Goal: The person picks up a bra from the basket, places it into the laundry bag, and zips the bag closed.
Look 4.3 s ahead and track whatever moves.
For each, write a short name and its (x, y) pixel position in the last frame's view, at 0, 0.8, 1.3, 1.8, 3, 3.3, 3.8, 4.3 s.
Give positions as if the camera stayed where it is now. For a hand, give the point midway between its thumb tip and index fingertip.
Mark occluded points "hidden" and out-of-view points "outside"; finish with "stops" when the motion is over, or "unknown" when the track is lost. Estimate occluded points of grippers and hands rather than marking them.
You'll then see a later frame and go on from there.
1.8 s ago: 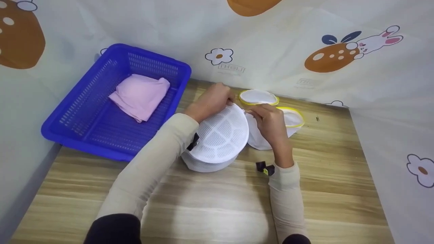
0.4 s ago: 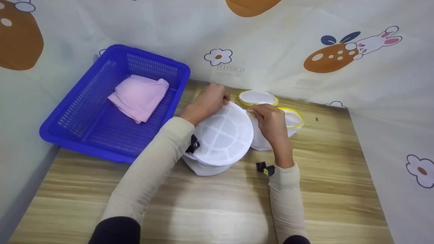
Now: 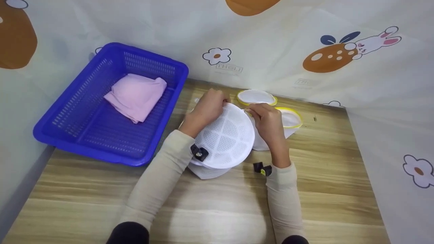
left hand: (223, 105) (232, 110) (229, 109) (228, 110) (224, 108) stops

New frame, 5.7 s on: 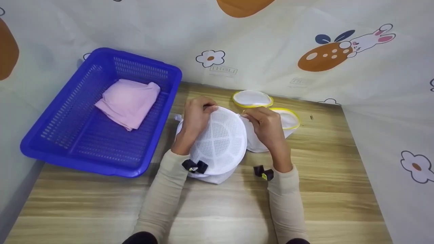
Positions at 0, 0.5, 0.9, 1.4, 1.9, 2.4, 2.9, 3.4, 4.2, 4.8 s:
left hand: (214, 107) (212, 106) (212, 107) (212, 107) (210, 106) (208, 105) (205, 104) (204, 104) (226, 113) (227, 114)

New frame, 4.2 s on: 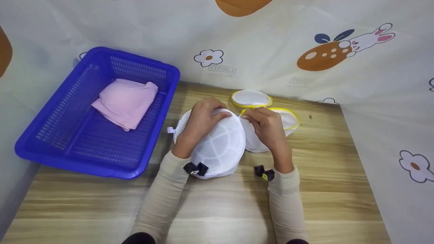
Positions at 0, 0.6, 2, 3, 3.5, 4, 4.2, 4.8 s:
left hand: (225, 113) (225, 115) (221, 112) (218, 110) (216, 112) (213, 114) (211, 115) (209, 114)

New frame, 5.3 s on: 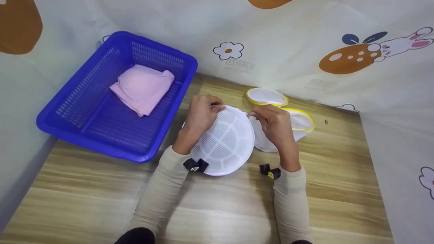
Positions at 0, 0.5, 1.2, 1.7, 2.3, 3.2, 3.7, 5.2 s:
left hand: (221, 108) (218, 107) (225, 108) (231, 111) (227, 110) (225, 108) (223, 106) (217, 103)

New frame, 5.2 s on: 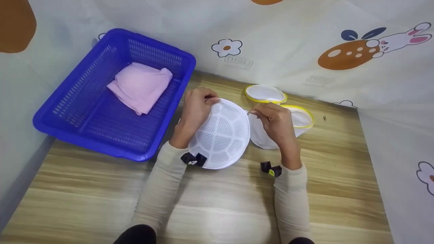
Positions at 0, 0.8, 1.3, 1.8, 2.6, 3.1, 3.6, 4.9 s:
left hand: (216, 100) (214, 99) (212, 97) (210, 96) stops

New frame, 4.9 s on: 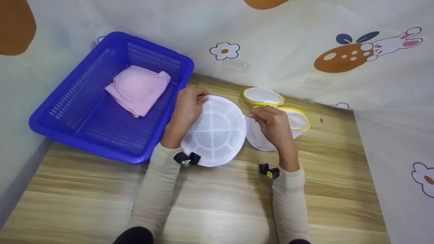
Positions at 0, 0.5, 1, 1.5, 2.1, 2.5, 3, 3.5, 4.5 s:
left hand: (206, 98) (223, 104) (223, 105) (221, 103) (218, 101) (217, 100) (216, 100) (213, 98) (209, 96)

